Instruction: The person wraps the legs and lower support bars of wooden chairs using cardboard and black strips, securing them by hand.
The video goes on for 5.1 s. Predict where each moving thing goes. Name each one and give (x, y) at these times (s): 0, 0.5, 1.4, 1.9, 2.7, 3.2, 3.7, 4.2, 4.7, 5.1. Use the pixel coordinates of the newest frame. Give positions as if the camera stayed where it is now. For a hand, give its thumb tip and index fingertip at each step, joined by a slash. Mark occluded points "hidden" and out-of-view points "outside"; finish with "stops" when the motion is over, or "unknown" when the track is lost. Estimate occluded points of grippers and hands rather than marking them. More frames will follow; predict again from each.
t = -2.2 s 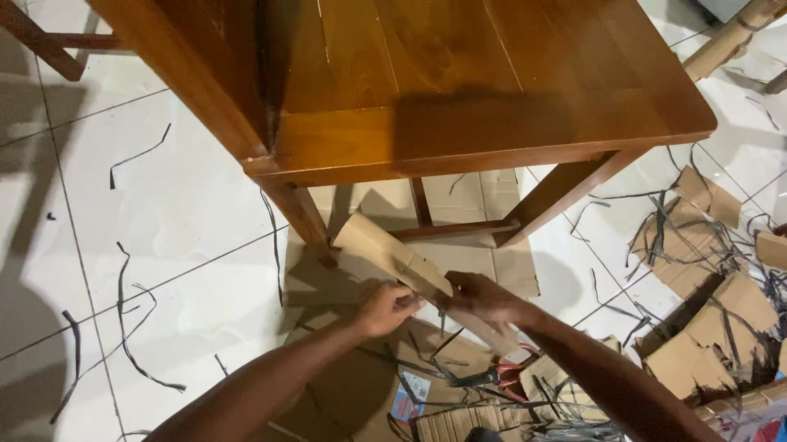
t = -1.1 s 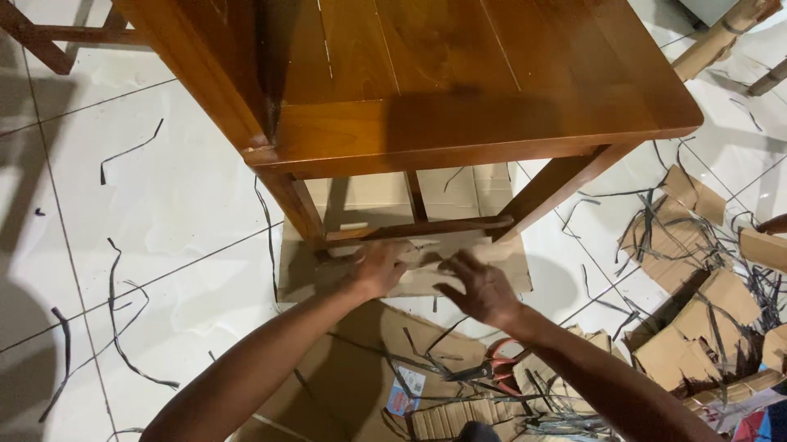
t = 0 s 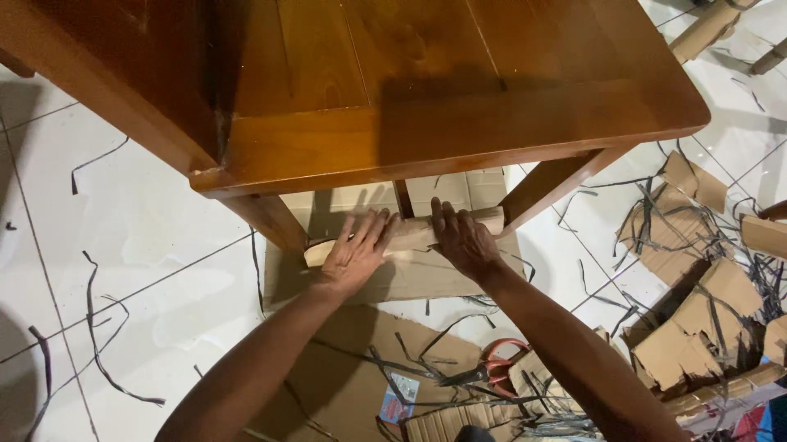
left hand: (385, 257)/(395, 219) (375, 225)/(387, 215) (354, 225)/(371, 210) (374, 247)/(348, 230) (388, 228)/(392, 200) (399, 244)/(379, 231) (396, 241)/(384, 228) (400, 243)/(386, 213) (392, 248)/(383, 225) (429, 251)/(425, 212)
right hand: (437, 247)/(433, 203) (446, 236)/(439, 211) (446, 236)/(444, 220) (448, 240)/(445, 220) (445, 238)/(445, 219) (431, 236)/(441, 218) (432, 245)/(433, 216) (440, 239)/(438, 221) (474, 226)/(471, 220) (470, 227)/(468, 219)

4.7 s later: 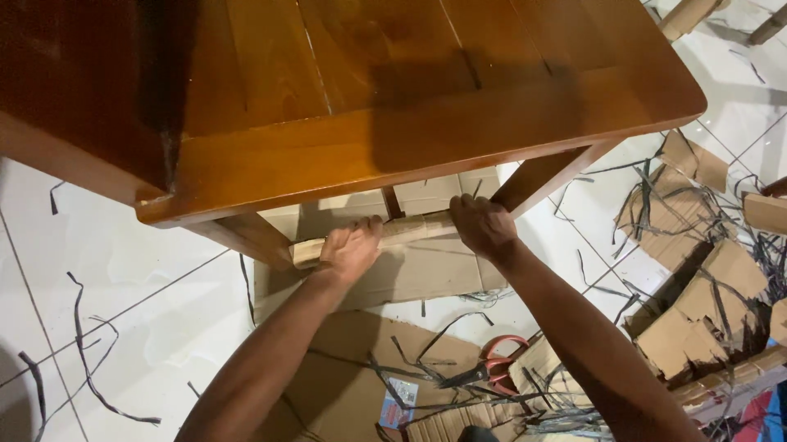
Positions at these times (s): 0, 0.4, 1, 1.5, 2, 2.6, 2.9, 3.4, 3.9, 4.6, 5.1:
black tying strip: hidden hidden hidden hidden hidden hidden (478, 269) (457, 239) (462, 238) (463, 244) (455, 246)
left hand: (383, 250)/(373, 228) (419, 254)/(413, 213) (460, 238)/(444, 223) (457, 237)/(451, 207) (457, 208)/(449, 213) (462, 227)/(453, 220) (459, 225)/(458, 215) (461, 221)/(456, 212) (463, 220)/(462, 212) (462, 231)/(459, 233) (457, 243)/(456, 243)
right hand: (466, 223)/(464, 217) (463, 224)/(461, 215) (474, 234)/(471, 213) (463, 241)/(460, 226) (454, 232)/(452, 214) (473, 237)/(484, 220) (489, 259)/(488, 276) (455, 232)/(456, 230) (458, 234)/(457, 229) (467, 250)/(455, 246) (457, 270)/(446, 272)

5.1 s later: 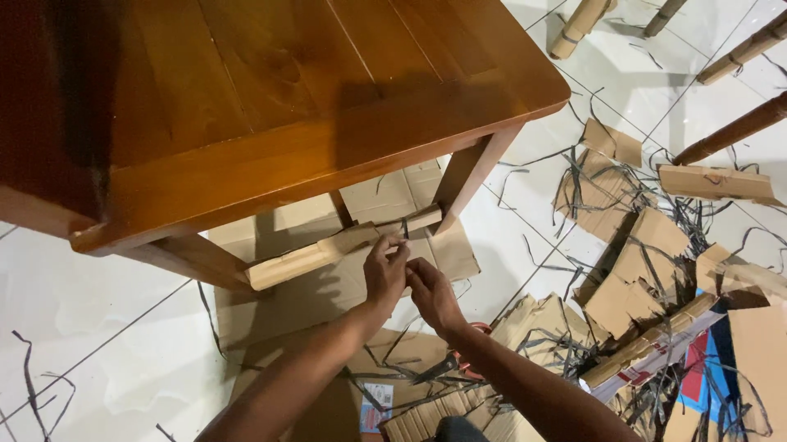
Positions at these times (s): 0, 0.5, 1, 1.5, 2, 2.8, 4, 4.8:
black tying strip: (406, 246) (407, 245) (403, 250) (419, 279) (422, 294) (412, 274) (415, 253) (414, 247)
left hand: (408, 243)/(407, 243) (406, 248)/(405, 251) (410, 258)/(398, 245) (410, 251)/(418, 251) (403, 248)/(416, 251) (411, 244)/(406, 241) (390, 221)/(394, 222) (398, 222)/(399, 224)
right hand: (409, 267)/(400, 271) (416, 234)/(416, 239) (411, 234)/(415, 241) (444, 342)/(443, 345) (463, 406)/(466, 406) (394, 226)/(401, 225) (421, 267)/(420, 270) (405, 229)/(398, 228)

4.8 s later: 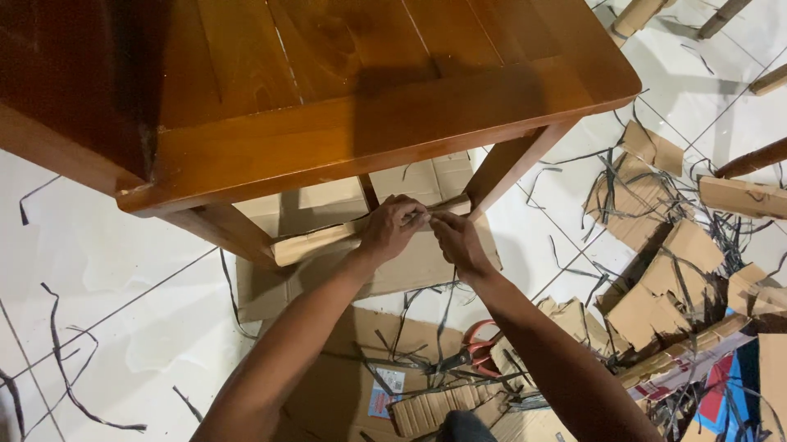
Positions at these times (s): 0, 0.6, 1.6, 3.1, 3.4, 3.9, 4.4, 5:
black tying strip: (440, 238) (437, 233) (440, 235) (434, 228) (429, 228) (429, 217) stops
left hand: (427, 212)/(427, 213) (422, 216)/(424, 210) (421, 206)/(421, 210) (425, 185)/(419, 189) (423, 185)/(417, 190) (417, 191)/(411, 195) (420, 201)/(417, 202) (418, 210)/(425, 201)
right hand: (432, 220)/(425, 218) (428, 221)/(429, 219) (434, 215)/(439, 227) (439, 211)/(435, 222) (439, 218)/(444, 230) (426, 218)/(434, 218) (426, 212)/(437, 223) (423, 208)/(423, 212)

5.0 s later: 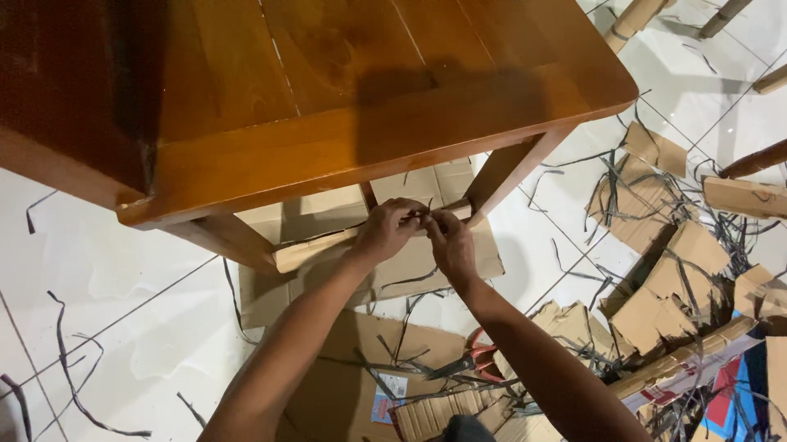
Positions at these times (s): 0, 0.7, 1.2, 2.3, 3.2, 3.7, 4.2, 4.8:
black tying strip: (429, 226) (428, 226) (426, 226) (427, 225) (429, 236) (426, 249) (434, 287) (403, 254)
left hand: (419, 217)/(426, 208) (421, 217)/(419, 215) (417, 216)/(419, 214) (420, 214)/(418, 217) (417, 213)/(417, 213) (415, 213)/(415, 212) (437, 259)/(438, 262) (404, 257)/(414, 253)
right hand: (424, 215)/(424, 218) (428, 215)/(428, 218) (423, 222)/(423, 219) (422, 220)/(423, 219) (433, 249)/(430, 250) (432, 271)/(425, 266) (443, 319)/(435, 310) (477, 364)/(471, 338)

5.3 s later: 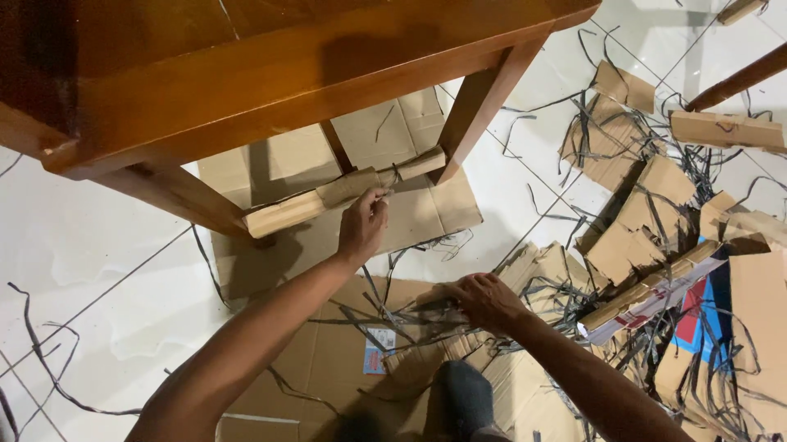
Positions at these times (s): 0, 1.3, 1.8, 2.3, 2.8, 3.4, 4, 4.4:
black tying strip: (380, 203) (376, 202) (375, 200) (371, 208) (364, 235) (385, 254) (393, 258) (386, 257)
red-handled scissors: (453, 302) (423, 220) (422, 216) (425, 226) (435, 269) (448, 266) stops
left hand: (384, 202)/(389, 198) (380, 203)/(386, 198) (381, 200)/(388, 195) (367, 209)/(375, 206) (372, 237)/(374, 230) (345, 225)/(347, 216) (332, 205)/(330, 197) (328, 202)/(325, 198)
right hand: (458, 312)/(448, 291) (430, 228)/(420, 217) (423, 220)/(417, 214) (428, 236)/(420, 222) (439, 276)/(430, 264) (382, 259)/(382, 268) (392, 258)/(393, 271) (380, 254)/(380, 263)

